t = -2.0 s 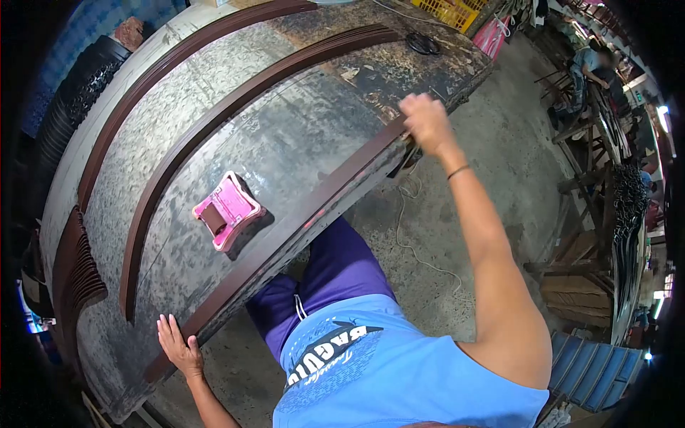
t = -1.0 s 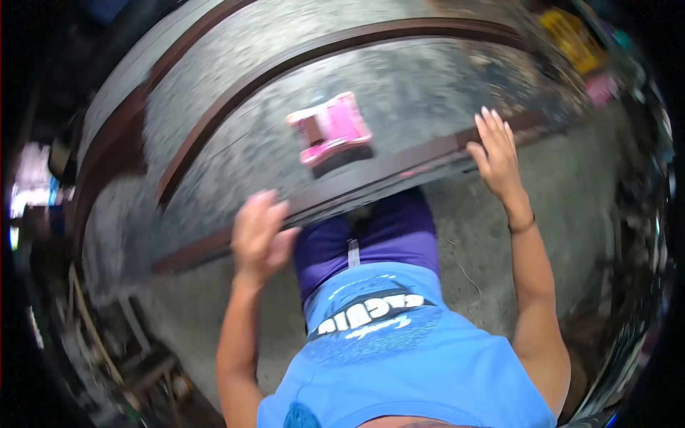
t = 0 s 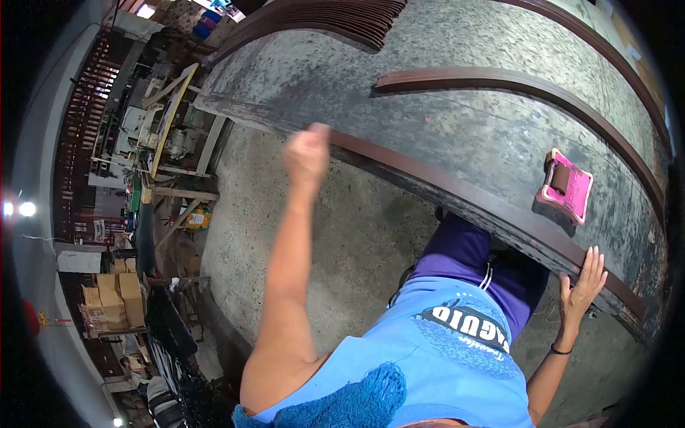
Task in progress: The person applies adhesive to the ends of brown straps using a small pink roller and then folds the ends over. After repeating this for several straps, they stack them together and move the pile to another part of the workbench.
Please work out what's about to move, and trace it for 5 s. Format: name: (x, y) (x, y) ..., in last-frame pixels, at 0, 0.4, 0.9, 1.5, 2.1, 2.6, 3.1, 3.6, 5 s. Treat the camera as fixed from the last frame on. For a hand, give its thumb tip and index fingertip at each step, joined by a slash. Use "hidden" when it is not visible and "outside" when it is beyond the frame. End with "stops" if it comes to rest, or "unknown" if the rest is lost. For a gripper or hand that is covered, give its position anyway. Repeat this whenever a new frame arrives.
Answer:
brown leather strap: (487, 202) (480, 199) (531, 231) (594, 277) (633, 305) (634, 313) (635, 317) (637, 317) hidden
left hand: (327, 129)/(318, 145) (306, 147)/(290, 120) (320, 143)/(323, 125) (433, 194)/(448, 174) (527, 242)/(546, 223) (539, 212)/(549, 176) (555, 212)/(557, 196) (603, 229)/(601, 214) (581, 179)/(586, 170)
right hand: (569, 272)/(592, 249) (571, 275)/(591, 249) (574, 274)/(596, 256) (521, 275)/(557, 250) (554, 263)/(572, 239) (570, 252)/(593, 233) (572, 247)/(598, 229) (564, 258)/(579, 241) (637, 196)/(641, 191)

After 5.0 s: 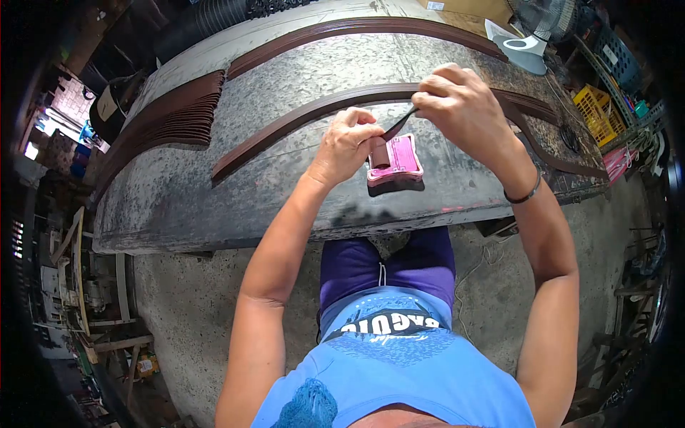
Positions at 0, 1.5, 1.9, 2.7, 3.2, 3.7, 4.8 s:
brown leather strap: (518, 120) (488, 131) (491, 120) (506, 127) (517, 125) (522, 129) (481, 131)
left hand: (380, 143)/(380, 134) (366, 152)/(364, 143) (384, 149)/(384, 140) (376, 149)/(374, 145) (383, 144)/(382, 140) (384, 147)/(382, 143) (368, 157)/(367, 150)
right hand: (424, 111)/(425, 105) (376, 125)/(376, 122) (396, 118)/(393, 114) (424, 129)/(419, 128) (433, 121)/(428, 121) (437, 128)/(434, 128) (382, 154)/(375, 147)

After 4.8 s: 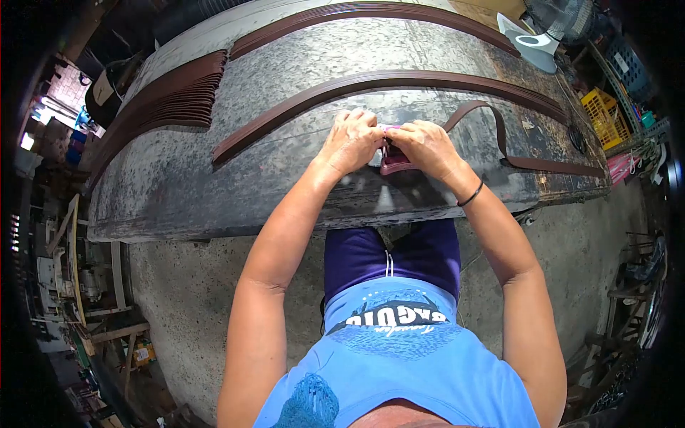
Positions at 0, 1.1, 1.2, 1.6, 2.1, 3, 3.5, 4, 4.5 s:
brown leather strap: (500, 126) (489, 162) (484, 162) (432, 142) (364, 140) (283, 156) (245, 178) (210, 201) (198, 210)
left hand: (383, 144)/(382, 137) (362, 144)/(355, 139) (352, 143)/(343, 140) (296, 146)/(288, 142) (219, 161)/(214, 158) (131, 213)/(126, 214) (102, 250)/(97, 252) (83, 283)/(79, 286) (74, 313)/(73, 320)
right hand: (398, 142)/(391, 134) (411, 148)/(393, 128) (412, 147)/(393, 127) (415, 145)/(400, 129) (418, 145)/(402, 128) (415, 142)/(395, 126) (415, 140)/(395, 126) (398, 134)/(388, 128) (364, 134)/(367, 132)

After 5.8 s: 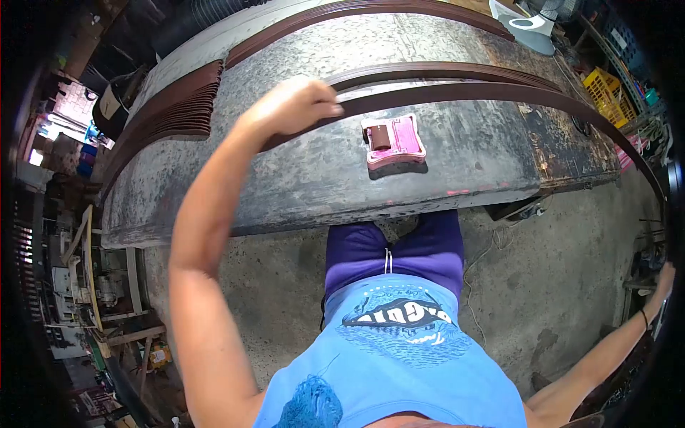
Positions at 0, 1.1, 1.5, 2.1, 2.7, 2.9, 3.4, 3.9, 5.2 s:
brown leather strap: (541, 96) (590, 130) (585, 132) (571, 135) (549, 137) (532, 137) (496, 130) (451, 125) (341, 133)
left hand: (337, 112)/(332, 107) (458, 116)/(451, 111) (445, 115)/(438, 110) (428, 121)/(422, 117) (396, 127)/(388, 126) (379, 130)/(373, 127) (338, 140)/(332, 137) (290, 154)/(282, 154) (179, 235)/(176, 234)

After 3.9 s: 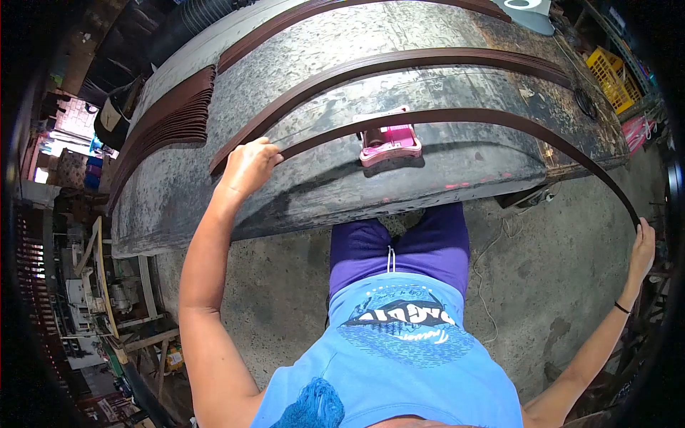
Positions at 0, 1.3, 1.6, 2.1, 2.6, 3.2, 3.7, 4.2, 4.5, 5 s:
brown leather strap: (447, 114) (344, 129) (310, 142) (259, 176) (221, 210) (206, 219) (245, 153) (346, 83) (364, 89) (379, 91)
left hand: (281, 157)/(273, 158) (182, 244)/(178, 243) (167, 264)/(163, 264) (147, 297)/(145, 298) (128, 335)/(130, 339) (116, 356)/(116, 358) (89, 319)/(84, 312) (100, 161)/(92, 173) (202, 188)/(200, 194) (229, 215)/(239, 208)
right hand: (642, 227)/(644, 219) (556, 157)/(551, 144) (521, 138)/(513, 125) (440, 115)/(433, 110) (353, 124)/(348, 121) (326, 130)/(321, 128) (430, 45)/(414, 38) (589, 46)/(595, 48) (556, 124)/(558, 127) (535, 144)/(532, 137)

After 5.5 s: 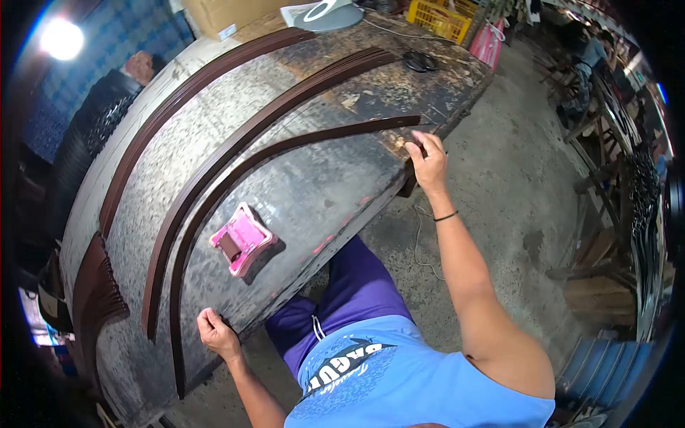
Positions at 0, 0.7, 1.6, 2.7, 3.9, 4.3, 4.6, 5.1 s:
brown leather strap: (241, 170) (245, 166) (235, 168) (235, 168) (235, 168) (235, 168) (235, 168) (210, 197)
right hand: (408, 145)/(413, 137) (415, 133)/(422, 115) unknown

